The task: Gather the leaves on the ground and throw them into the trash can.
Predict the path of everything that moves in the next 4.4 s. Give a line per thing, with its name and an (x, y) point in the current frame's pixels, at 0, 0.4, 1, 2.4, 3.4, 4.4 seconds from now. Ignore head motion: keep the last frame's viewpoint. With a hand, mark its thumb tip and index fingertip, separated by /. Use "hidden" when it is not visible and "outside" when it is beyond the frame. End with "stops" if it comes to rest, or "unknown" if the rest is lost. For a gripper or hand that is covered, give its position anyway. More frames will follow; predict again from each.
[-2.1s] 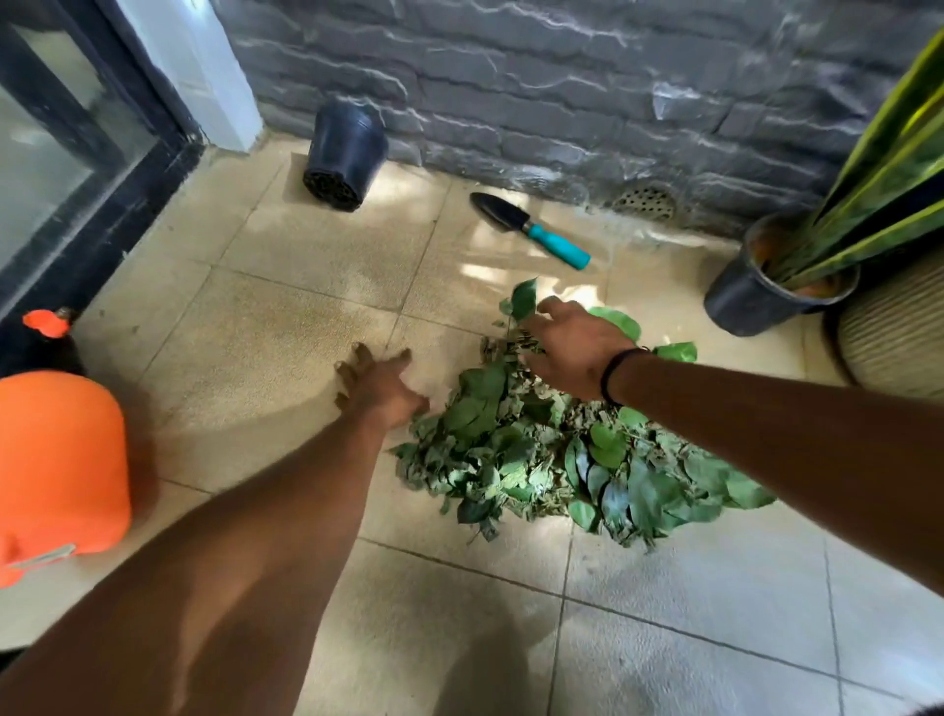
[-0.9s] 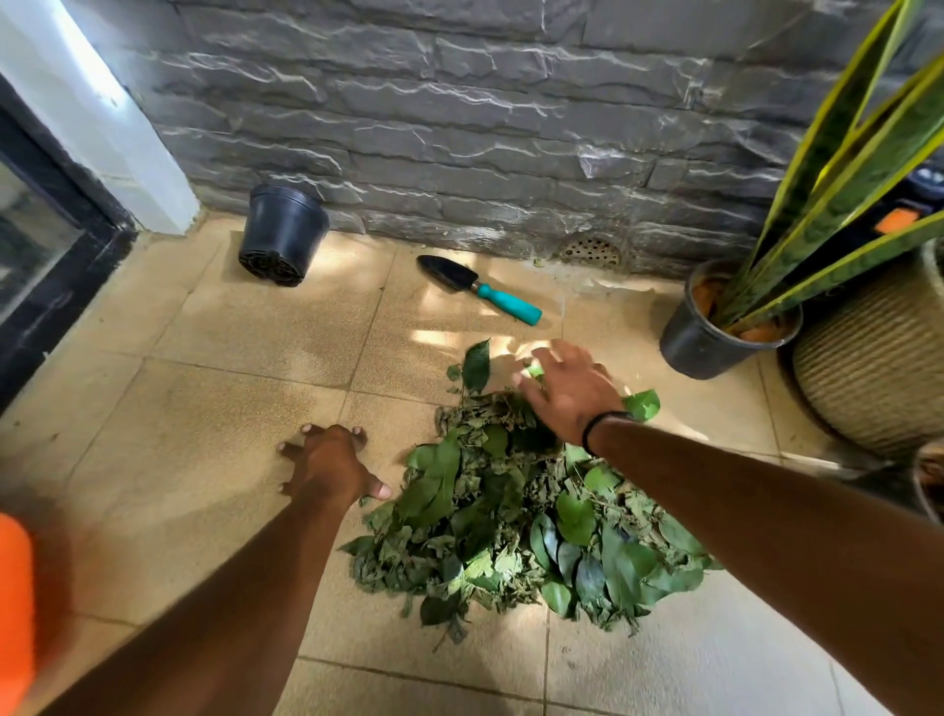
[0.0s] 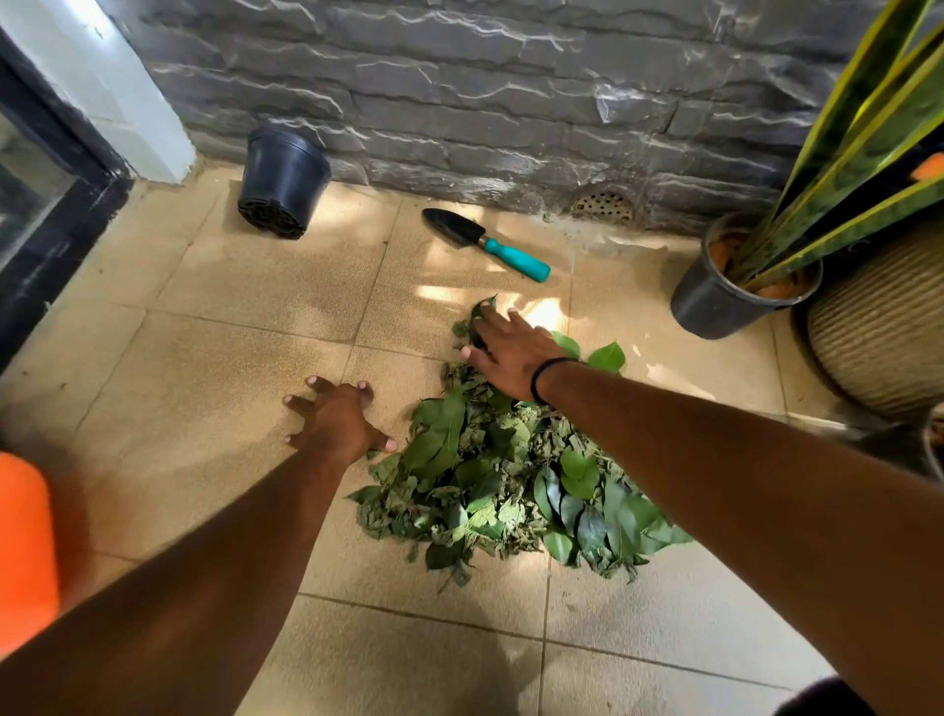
pile of green leaves: (509, 465) (506, 467) (503, 473) (521, 458) (514, 450) (525, 453)
left hand: (393, 447)/(361, 383) (395, 450)/(367, 387) (390, 451)/(363, 388) (394, 442)/(368, 388) (410, 451)/(374, 397) (450, 408)/(434, 377)
right hand: (462, 355)/(474, 322) (448, 375)/(481, 361) (440, 403)/(466, 370) (569, 393)/(586, 344) (599, 372)/(605, 353) (576, 452)/(557, 421)

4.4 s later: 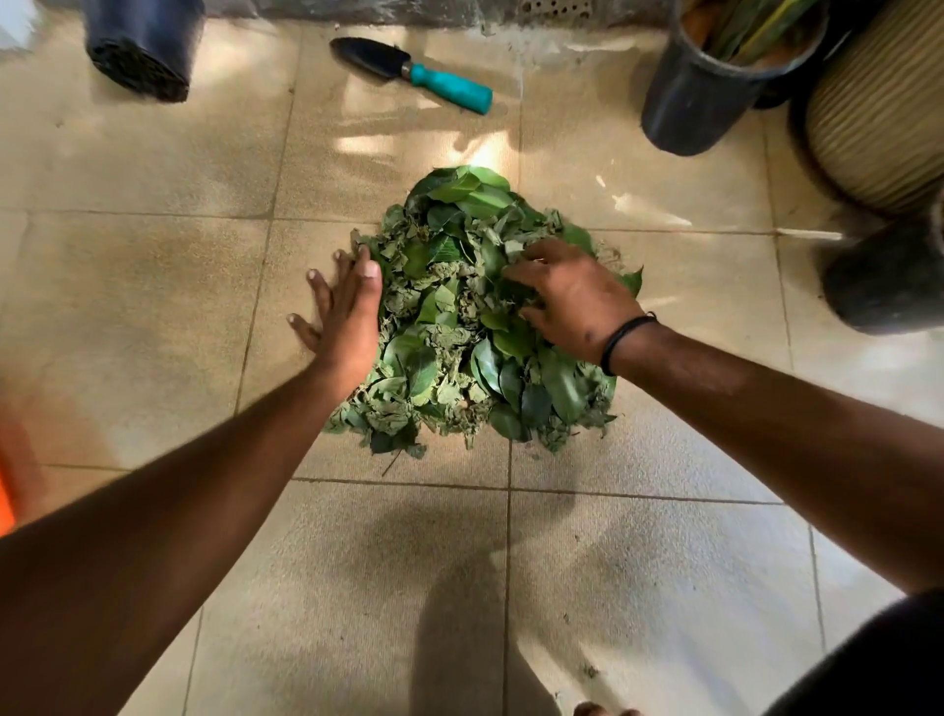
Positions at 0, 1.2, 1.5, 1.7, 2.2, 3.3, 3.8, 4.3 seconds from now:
pile of green leaves: (475, 310) (487, 356) (483, 333) (485, 324) (428, 256) (428, 256) (428, 256) hidden
handful of green leaves: hidden (478, 210) (439, 208) (457, 226) (510, 268) (491, 302) hidden hidden
left hand: (375, 263)/(362, 238) (485, 159)/(507, 202) (441, 167)/(461, 184) (472, 195)/(459, 201) (496, 169)/(515, 186) (455, 235)/(479, 247) unknown
right hand: (530, 300)/(507, 269) (501, 222)/(494, 218) (519, 286)/(542, 239) (545, 336)/(523, 307) (542, 264)/(528, 255) (582, 283)/(526, 314) unknown

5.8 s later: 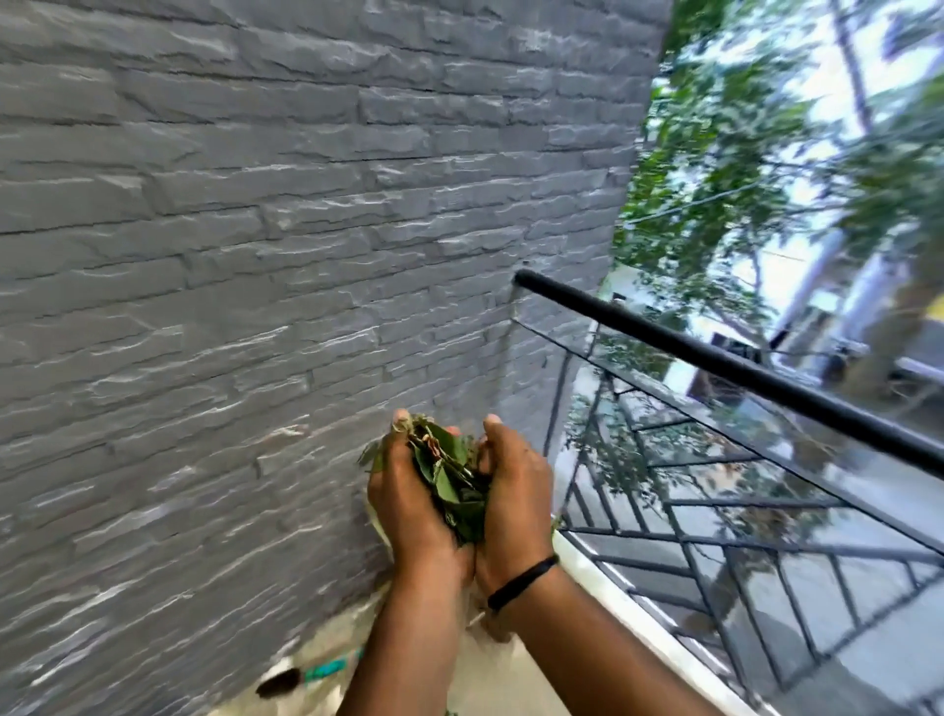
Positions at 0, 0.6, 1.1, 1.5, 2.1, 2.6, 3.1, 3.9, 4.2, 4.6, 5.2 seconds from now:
handful of green leaves: (447, 472) outside hidden hidden hidden hidden hidden hidden hidden hidden hidden
left hand: (426, 415)/(451, 433) outside unknown
right hand: (502, 422)/(497, 456) outside unknown

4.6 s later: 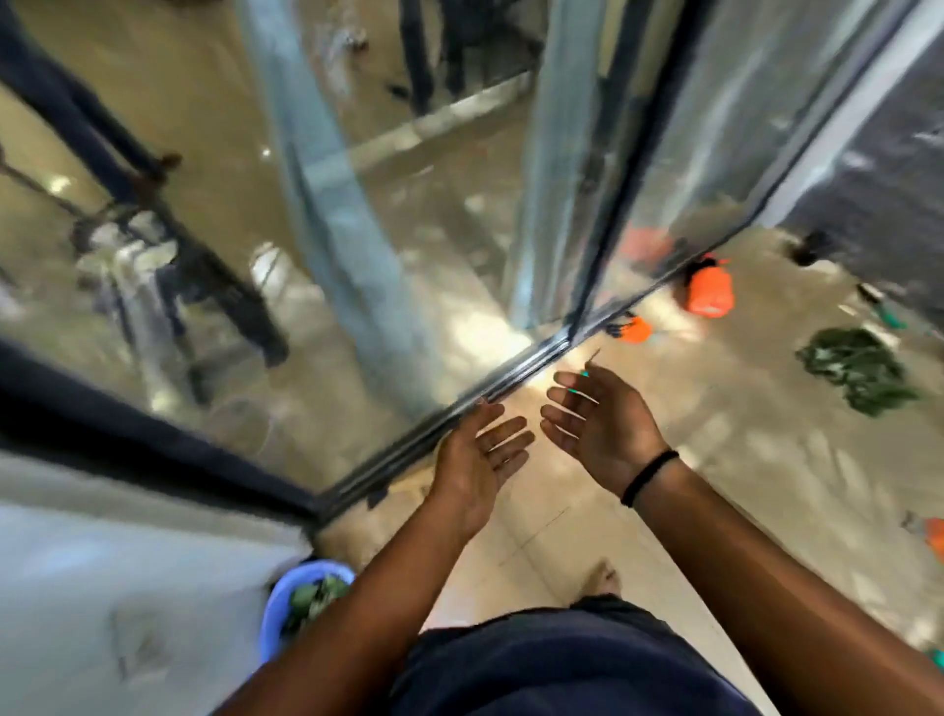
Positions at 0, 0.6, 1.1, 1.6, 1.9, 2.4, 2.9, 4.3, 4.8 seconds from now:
pile of green leaves: (855, 369) (855, 369) (855, 369) (855, 369) (855, 369) (855, 369) (855, 369) (863, 347) (884, 328)
left hand: (500, 403)/(517, 410) (853, 302)/(848, 313) (915, 240)/(915, 252) outside outside outside outside (861, 336)/(849, 342) (894, 332)/(882, 341)
right hand: (595, 369)/(573, 380) (901, 339)/(885, 334) outside outside outside outside outside (879, 354)/(874, 353) (890, 338)/(886, 334)

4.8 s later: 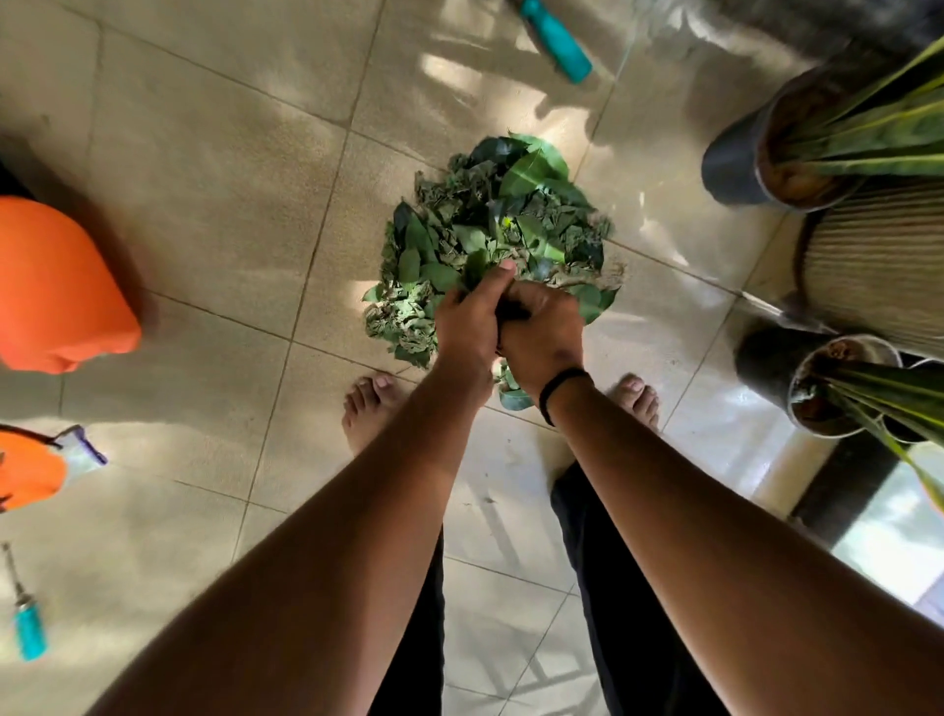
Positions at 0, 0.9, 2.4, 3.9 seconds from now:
pile of green leaves: (490, 244) (477, 259) hidden hidden
handful of green leaves: (504, 303) (431, 296) (324, 425) hidden
left hand: (508, 272)/(500, 286) (454, 295)/(449, 293) (295, 331)/(360, 303) unknown

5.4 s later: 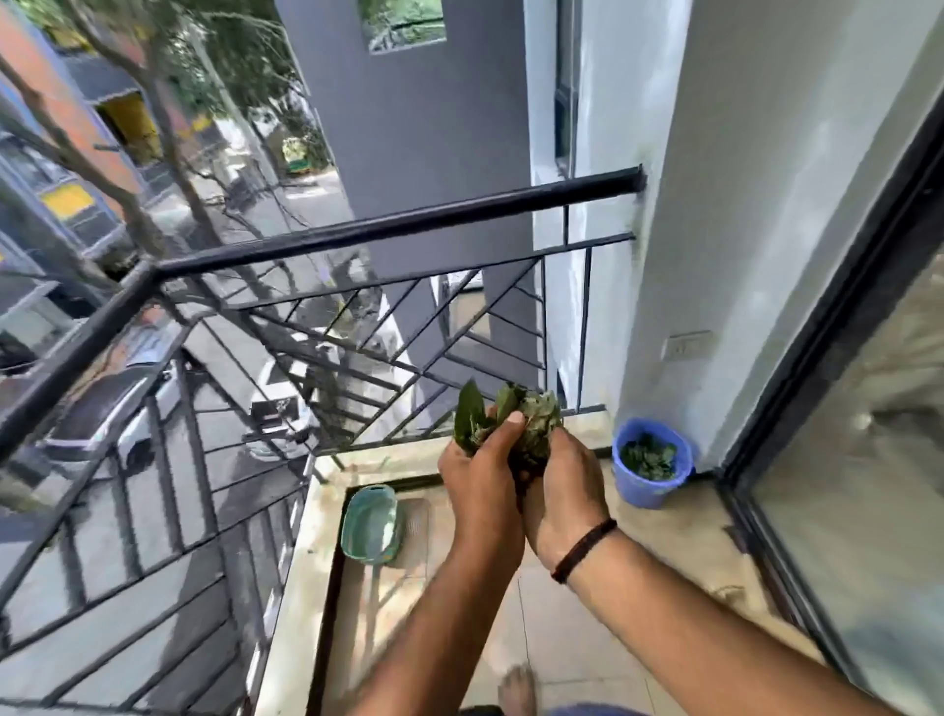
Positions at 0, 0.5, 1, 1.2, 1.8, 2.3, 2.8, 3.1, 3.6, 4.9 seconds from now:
handful of green leaves: (510, 424) (644, 353) (662, 413) (657, 429) (659, 437) (659, 434) (659, 434) (659, 434) hidden hidden
left hand: (522, 419)/(522, 402) (647, 363)/(646, 355) (663, 424)/(666, 415) (658, 437)/(658, 432) (662, 430)/(658, 439) (652, 424)/(651, 440) (658, 416)/(661, 417) (715, 383)/(723, 388) outside unknown
right hand: (533, 426)/(511, 408) (649, 374)/(640, 355) (665, 431)/(661, 422) (657, 441)/(654, 440) (665, 443)/(663, 443) (681, 451)/(669, 453) (702, 418)/(692, 423) (744, 393)/(731, 389) outside unknown

